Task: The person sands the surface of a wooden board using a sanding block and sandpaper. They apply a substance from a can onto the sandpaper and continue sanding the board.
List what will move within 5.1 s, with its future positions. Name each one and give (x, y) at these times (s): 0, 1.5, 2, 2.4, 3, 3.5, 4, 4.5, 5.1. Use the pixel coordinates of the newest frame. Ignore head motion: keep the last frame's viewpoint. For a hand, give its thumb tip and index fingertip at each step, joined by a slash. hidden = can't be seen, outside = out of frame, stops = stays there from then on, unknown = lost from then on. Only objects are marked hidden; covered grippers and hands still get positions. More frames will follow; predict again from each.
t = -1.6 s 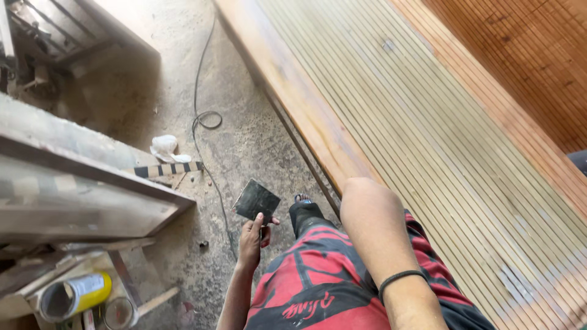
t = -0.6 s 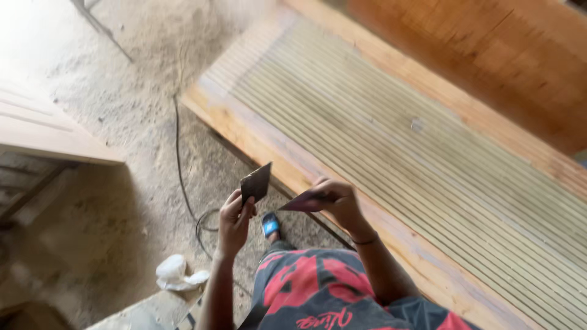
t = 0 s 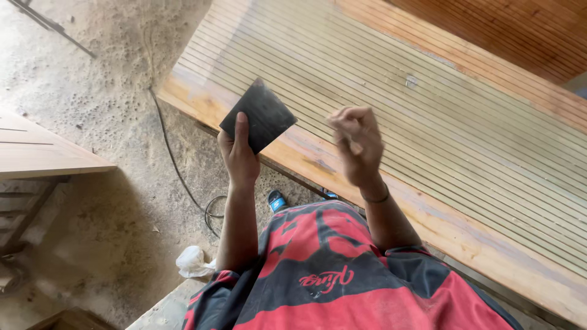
dark rectangular scraper plate: (260, 116) (303, 128) (297, 113) (296, 120) (283, 123) (294, 133) (281, 137) (249, 211) (224, 269)
dark rectangular scraper plate: (347, 134) (338, 106) (334, 115) (371, 98) (308, 158) (309, 165) (300, 166) (267, 127) (294, 115)
left hand: (238, 114)/(248, 104) (293, 118)/(295, 100) (295, 113)/(298, 98) (289, 118)/(286, 114) (272, 101)/(289, 100) (296, 103)/(311, 99) (277, 114)/(296, 101) (284, 178)/(293, 173) (207, 251)/(210, 246)
right hand: (340, 133)/(338, 119) (330, 132)/(320, 111) (334, 129)/(322, 107) (371, 98)/(365, 79) (305, 176)/(295, 160) (300, 184)/(291, 174) (294, 188)/(282, 174) (278, 138)/(265, 131) (288, 121)/(294, 116)

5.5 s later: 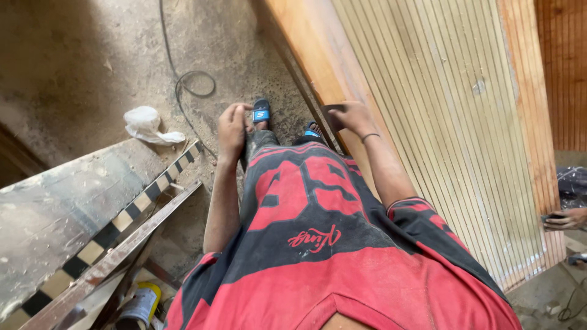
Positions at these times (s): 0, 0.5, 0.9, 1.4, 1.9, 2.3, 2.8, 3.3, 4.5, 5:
dark rectangular scraper plate: (244, 151) (274, 214) (293, 253) outside outside outside hidden hidden hidden hidden
dark rectangular scraper plate: (335, 116) (314, 145) (265, 226) outside outside outside outside outside outside (151, 327)
wooden stirring stick: hidden hidden hidden hidden (143, 304) (143, 304) (126, 305) (140, 306) (152, 297) (153, 289)
left hand: (241, 112)/(251, 114) (294, 142)/(294, 138) (268, 239)/(270, 234) outside outside outside outside outside outside outside/(149, 329)
right hand: (335, 110)/(338, 107) (310, 137)/(311, 135) (254, 222)/(252, 219) outside outside outside (133, 296)/(135, 292) (152, 297)/(148, 293) (171, 298)/(181, 298) (172, 290)/(174, 286)

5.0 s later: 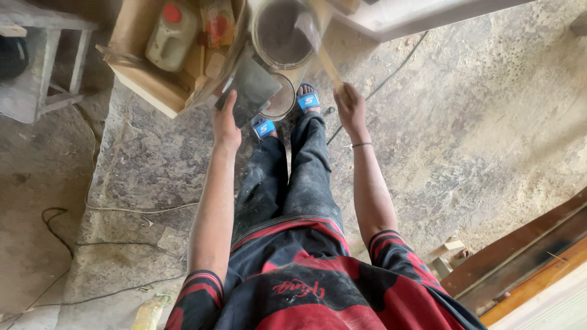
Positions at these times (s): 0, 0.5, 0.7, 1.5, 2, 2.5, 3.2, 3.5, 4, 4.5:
dark rectangular scraper plate: hidden hidden hidden hidden hidden hidden hidden (284, 102) (287, 110) (306, 97)
dark rectangular scraper plate: (249, 91) (262, 77) (262, 75) (245, 88) (231, 83) (222, 78) (253, 114) (210, 117) (193, 150) (205, 143)
wooden stirring stick: (326, 60) (316, 89) (308, 92) (318, 79) (298, 87) (333, 58) hidden hidden hidden hidden
left hand: (232, 94)/(232, 88) (247, 77)/(237, 68) (246, 77)/(243, 71) (224, 86)/(215, 75) (216, 81)/(217, 73) (208, 91)/(215, 86) (234, 112)/(234, 105) (181, 117)/(192, 116) (164, 152)/(175, 138) (176, 144)/(183, 134)
right hand: (335, 92)/(337, 90) (342, 111)/(337, 102) (335, 112)/(333, 99) (342, 88)/(333, 80) (332, 98)/(330, 92) (352, 62)/(354, 71) (256, 110)/(247, 92) (289, 88)/(273, 83) (293, 113)/(295, 98) (306, 103)/(295, 93)

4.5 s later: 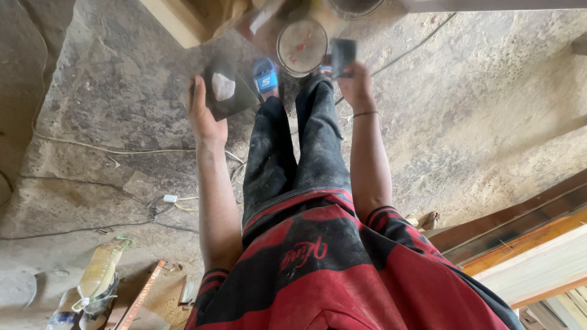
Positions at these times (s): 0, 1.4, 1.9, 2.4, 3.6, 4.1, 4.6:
dark rectangular scraper plate: (342, 58) (315, 60) (314, 60) (314, 59) (372, 134) (574, 281) (583, 327)
dark rectangular scraper plate: (226, 89) (240, 91) (239, 90) (243, 90) (285, 108) (514, 222) (572, 284)
left hand: (194, 84)/(198, 73) (211, 81)/(217, 73) (211, 80)/(213, 71) (214, 82)/(219, 72) (257, 95)/(281, 81) (531, 214)/(523, 201) outside/(569, 276)
right hand: (341, 65)/(329, 50) (315, 74)/(305, 55) (313, 69)/(302, 54) (313, 69)/(303, 55) (376, 142)/(366, 123) (533, 283)/(571, 281) (564, 328)/outside

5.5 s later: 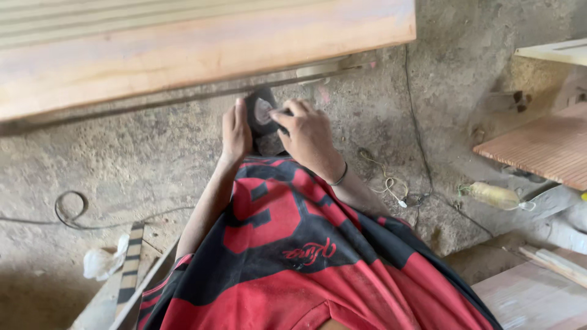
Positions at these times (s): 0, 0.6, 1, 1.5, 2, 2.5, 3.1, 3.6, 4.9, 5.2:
dark rectangular scraper plate: (283, 119) (393, 81) (427, 84) (417, 67) (406, 63) (409, 62) (402, 71) (394, 71) (397, 75) (402, 72)
dark rectangular scraper plate: (262, 111) (358, 80) (391, 71) (379, 57) (378, 48) (377, 51) (372, 56) (373, 54) (381, 49) (373, 54)
left hand: (240, 101)/(254, 112) (343, 64)/(348, 77) (377, 56)/(379, 63) (368, 44)/(369, 52) (368, 32)/(368, 44) (363, 34)/(363, 52) (357, 39)/(362, 54) (358, 40)/(361, 58) (371, 47)/(361, 47) (358, 39)/(362, 49)
right hand: (279, 133)/(270, 115) (381, 98)/(379, 75) (418, 88)/(418, 68) (409, 71)/(407, 55) (402, 68)/(400, 50) (402, 67)/(397, 52) (397, 73)/(393, 57) (388, 76)/(389, 55) (395, 80)/(390, 62) (394, 75)/(390, 54)

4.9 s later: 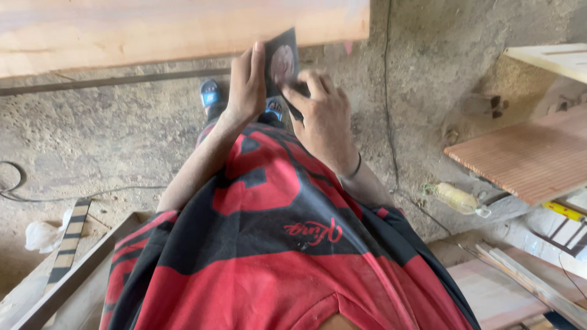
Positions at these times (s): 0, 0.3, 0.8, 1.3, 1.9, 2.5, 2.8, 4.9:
dark rectangular scraper plate: (296, 97) (299, 96) (297, 94) (301, 97) (313, 86) (315, 87) (311, 95) (210, 87)
dark rectangular scraper plate: (281, 63) (279, 65) (280, 66) (283, 67) (286, 76) (286, 72) (288, 71) (202, 43)
left hand: (263, 62)/(262, 56) (255, 47)/(270, 57) (257, 49)/(270, 65) (261, 50)/(271, 70) (264, 54)/(276, 71) (262, 54)/(271, 75) (266, 53)/(277, 75) (190, 55)/(192, 48)
right hand: (296, 102)/(287, 83) (293, 97)/(282, 74) (296, 95)/(284, 73) (297, 95)/(288, 78) (302, 100)/(293, 82) (305, 99)/(297, 81) (307, 98)/(297, 77) (220, 100)/(188, 82)

